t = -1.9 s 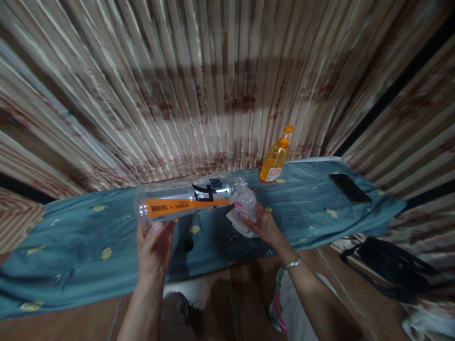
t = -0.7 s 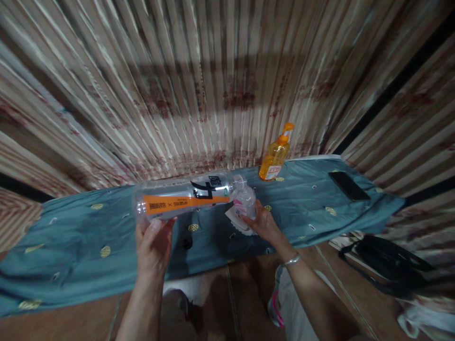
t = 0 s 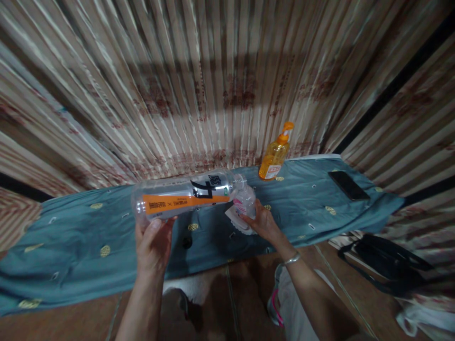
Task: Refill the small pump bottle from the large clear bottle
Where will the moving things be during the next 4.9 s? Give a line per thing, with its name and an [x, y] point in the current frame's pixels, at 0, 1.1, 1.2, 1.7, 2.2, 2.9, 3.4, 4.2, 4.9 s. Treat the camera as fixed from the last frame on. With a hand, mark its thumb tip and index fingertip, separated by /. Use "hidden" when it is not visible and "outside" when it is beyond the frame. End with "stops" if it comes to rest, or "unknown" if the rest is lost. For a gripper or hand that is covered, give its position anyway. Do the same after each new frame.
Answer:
left hand: [161, 217]/[153, 202] [162, 217]/[155, 204] [162, 218]/[155, 204] [161, 218]/[152, 202] [161, 218]/[153, 204] [161, 216]/[153, 201] [161, 217]/[156, 206] [160, 216]/[158, 213] [160, 216]/[157, 211]

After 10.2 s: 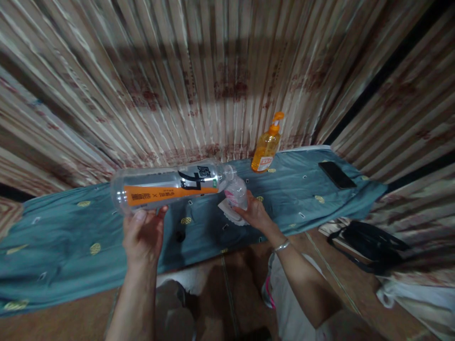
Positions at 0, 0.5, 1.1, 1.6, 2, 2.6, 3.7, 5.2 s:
large clear bottle with orange label: [168, 186] [169, 184] [170, 183] [173, 181] stops

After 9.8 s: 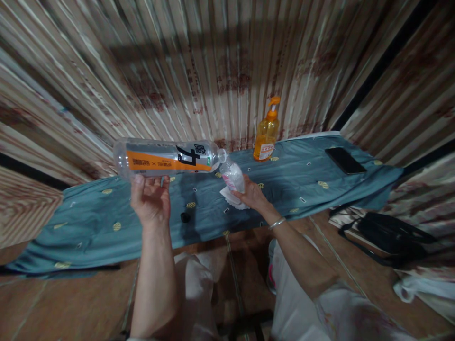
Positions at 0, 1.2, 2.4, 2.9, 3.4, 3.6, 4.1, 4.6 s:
large clear bottle with orange label: [168, 157] [169, 157] [172, 154] [170, 153] [170, 152] stops
left hand: [142, 175]/[145, 177] [144, 173]/[147, 176] [146, 170]/[148, 173] [144, 169]/[147, 176] [145, 168]/[144, 169] [145, 167]/[144, 168] [146, 164]/[143, 166] [145, 163]/[141, 163]

